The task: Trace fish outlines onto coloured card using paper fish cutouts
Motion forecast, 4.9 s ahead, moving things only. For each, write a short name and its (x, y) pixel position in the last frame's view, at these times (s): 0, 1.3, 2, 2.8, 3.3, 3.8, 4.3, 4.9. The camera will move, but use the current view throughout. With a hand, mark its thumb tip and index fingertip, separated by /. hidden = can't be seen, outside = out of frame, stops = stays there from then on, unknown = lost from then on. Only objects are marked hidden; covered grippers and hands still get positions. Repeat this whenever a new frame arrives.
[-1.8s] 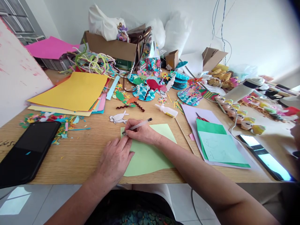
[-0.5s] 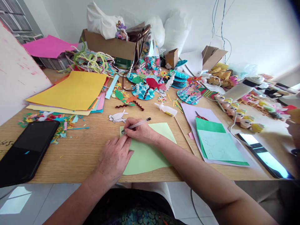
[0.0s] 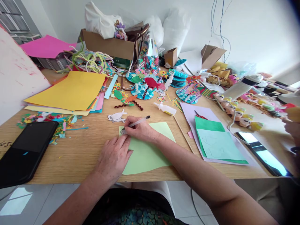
right hand: (127, 129)/(127, 130) (128, 129)/(127, 128) (128, 128)/(128, 128) (130, 127)/(130, 126) (131, 126)/(131, 125) stops

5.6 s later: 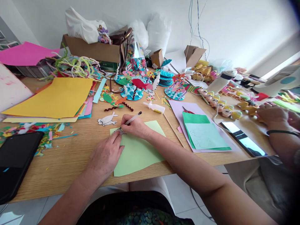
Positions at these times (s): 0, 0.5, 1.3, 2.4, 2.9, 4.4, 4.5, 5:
clear pen with black cap: (131, 120) (131, 120) (132, 123) (133, 124) (133, 124) (134, 123) (135, 123) (136, 122)
right hand: (123, 128)/(123, 127) (124, 127)/(125, 127) (124, 129)/(125, 129) (123, 130)/(125, 130) (124, 130)/(126, 130) (126, 130)/(127, 130) (126, 130)/(127, 129) (129, 129)/(129, 128)

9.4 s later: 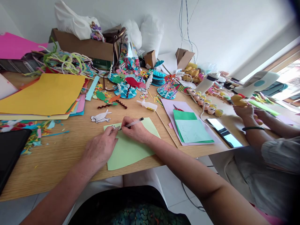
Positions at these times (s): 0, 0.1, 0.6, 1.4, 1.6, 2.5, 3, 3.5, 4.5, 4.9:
left hand: (116, 138)/(117, 131) (116, 138)/(117, 131) (116, 138)/(117, 131) (115, 138)/(117, 131) (115, 138)/(117, 131) (110, 136)/(115, 132) (109, 136)/(116, 132) (109, 135)/(116, 132) (105, 134)/(116, 133) (105, 135)/(116, 132)

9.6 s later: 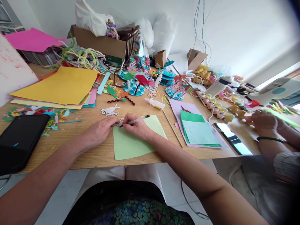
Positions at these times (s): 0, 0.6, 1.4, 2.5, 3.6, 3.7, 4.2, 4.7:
clear pen with black cap: (136, 121) (134, 121) (145, 116) (137, 127) stops
small white paper fish cutout: (120, 123) (119, 123) (121, 124) (121, 123) (106, 105) (106, 106) (107, 107) (108, 109)
left hand: (114, 125)/(120, 125) (113, 125)/(119, 125) (114, 127)/(120, 125) (118, 124)/(120, 122) (110, 101)/(108, 104) (110, 101)/(108, 103) (109, 101)/(109, 104) (111, 103)/(111, 107)
right hand: (125, 126)/(125, 126) (123, 126)/(123, 126) (133, 115)/(132, 116) (129, 126)/(126, 117) (133, 121)/(129, 114) stops

